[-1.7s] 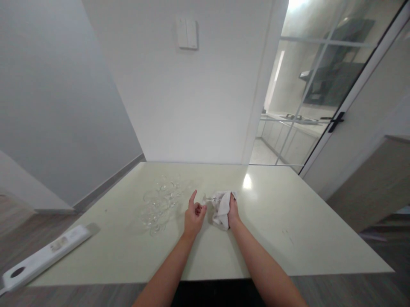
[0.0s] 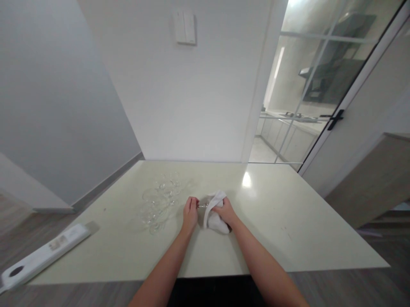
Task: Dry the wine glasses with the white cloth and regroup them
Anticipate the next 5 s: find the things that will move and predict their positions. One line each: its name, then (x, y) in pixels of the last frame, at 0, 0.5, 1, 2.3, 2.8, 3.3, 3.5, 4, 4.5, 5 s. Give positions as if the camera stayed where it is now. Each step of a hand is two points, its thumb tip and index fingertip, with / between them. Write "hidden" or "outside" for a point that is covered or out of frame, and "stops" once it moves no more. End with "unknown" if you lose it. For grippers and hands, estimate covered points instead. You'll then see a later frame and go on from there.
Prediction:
white cloth: (215, 212) (216, 212) (221, 211) (218, 221) stops
clear wine glass: (208, 206) (209, 207) (214, 208) (212, 210) (211, 211) stops
left hand: (196, 199)/(198, 205) (201, 204)/(204, 208) (210, 209)/(210, 209) (196, 199)/(200, 206) stops
right hand: (211, 206)/(214, 197) (215, 200)/(215, 198) (224, 193)/(221, 194) (214, 211)/(213, 207) (213, 211)/(213, 210) (212, 211)/(212, 211) (213, 212)/(212, 211) (211, 214)/(212, 212) (214, 210)/(213, 208) (212, 215)/(212, 213)

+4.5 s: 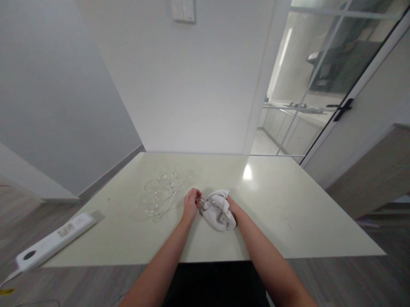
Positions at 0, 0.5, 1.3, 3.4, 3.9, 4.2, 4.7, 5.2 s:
white cloth: (220, 213) (220, 213) (220, 213) (220, 198) (215, 210) stops
clear wine glass: (212, 203) (212, 204) (212, 203) (224, 187) (209, 197) (208, 199) (205, 197) (202, 196)
left hand: (197, 190)/(201, 197) (197, 191)/(201, 197) (197, 191)/(201, 197) (214, 200)/(215, 201) (206, 193)/(205, 194) (206, 194)/(207, 194) (205, 193)/(205, 187) (205, 192)/(203, 187)
right hand: (215, 201)/(214, 199) (213, 205)/(213, 204) (214, 204)/(213, 202) (219, 191)/(218, 188) (207, 205)/(206, 199) stops

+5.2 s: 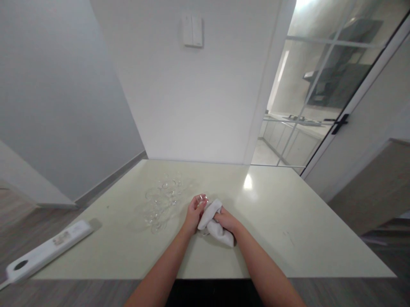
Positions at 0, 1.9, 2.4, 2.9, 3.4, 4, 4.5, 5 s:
white cloth: (213, 223) hidden hidden (216, 212) (222, 213) (222, 217) stops
clear wine glass: (202, 206) (246, 176) (250, 182) stops
clear wine glass: (152, 217) (152, 217) (152, 217) (152, 217) (154, 209) (215, 206) (211, 206) (212, 206)
left hand: (205, 202)/(204, 197) (251, 180)/(244, 168) (257, 183)/(248, 173) (218, 220)/(209, 206) (168, 213)/(144, 207) (213, 210)/(219, 196) (201, 197)/(203, 205) (205, 199)/(203, 205)

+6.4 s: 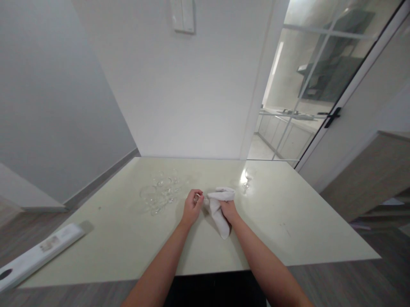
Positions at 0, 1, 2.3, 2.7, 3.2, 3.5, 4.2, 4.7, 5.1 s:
white cloth: (218, 210) (219, 220) (220, 218) (218, 221) (222, 217) (218, 215) (220, 216) (215, 221) (215, 222)
clear wine glass: (209, 200) (213, 205) (210, 203) (213, 206) (210, 202) (207, 190) (219, 191) (212, 201) (212, 201)
left hand: (202, 196)/(203, 196) (196, 197)/(197, 205) (195, 193)/(198, 201) (195, 196)/(198, 204) (194, 194)/(198, 201) (190, 193)/(194, 196) (207, 196)/(205, 195) (210, 201)/(208, 191) (210, 201)/(209, 191)
right hand: (218, 198)/(217, 194) (213, 208)/(212, 208) (213, 199)/(209, 205) (212, 210)/(210, 209) (209, 209)/(211, 213) (212, 203)/(209, 203) (213, 202)/(212, 202) (208, 214)/(204, 209) (208, 213)/(203, 209)

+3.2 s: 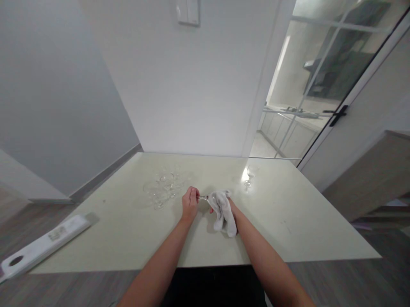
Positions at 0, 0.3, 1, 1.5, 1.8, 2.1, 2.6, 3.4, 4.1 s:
white cloth: (223, 213) (218, 212) (220, 212) (216, 217) (216, 218) (216, 219) (217, 219) (217, 205) (220, 211)
clear wine glass: (211, 199) (209, 187) (220, 187) (213, 197) (213, 197) (212, 196) (211, 196) (203, 189) (213, 182)
left hand: (195, 190)/(199, 197) (191, 189)/(195, 192) (208, 193)/(207, 191) (211, 197)/(209, 188) (211, 197)/(210, 187) (211, 196)/(209, 186) (212, 197)/(210, 188) (202, 190)/(198, 183) (219, 190)/(209, 177)
right hand: (210, 205)/(212, 209) (213, 200)/(210, 200) (214, 199)/(213, 198) (209, 210)/(205, 205) (209, 209)/(204, 205) (209, 210)/(205, 206) (209, 208)/(204, 203) (224, 187)/(217, 190) (220, 188)/(216, 189)

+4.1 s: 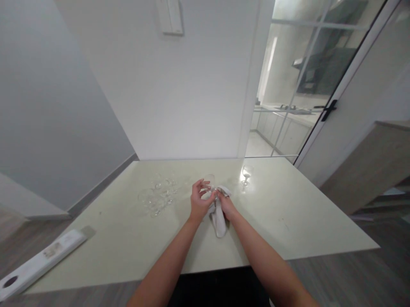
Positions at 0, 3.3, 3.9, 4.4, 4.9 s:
white cloth: (218, 213) (223, 195) (219, 191) (220, 199) (218, 199)
clear wine glass: (209, 185) (247, 187) stops
left hand: (216, 193)/(204, 180) (226, 196)/(222, 186) (218, 196)/(217, 193) (190, 189)/(184, 187) (185, 185)/(170, 188)
right hand: (217, 190)/(214, 192) (226, 186)/(216, 189) (219, 192)/(218, 192) (225, 188)/(219, 190) (226, 188)/(219, 191)

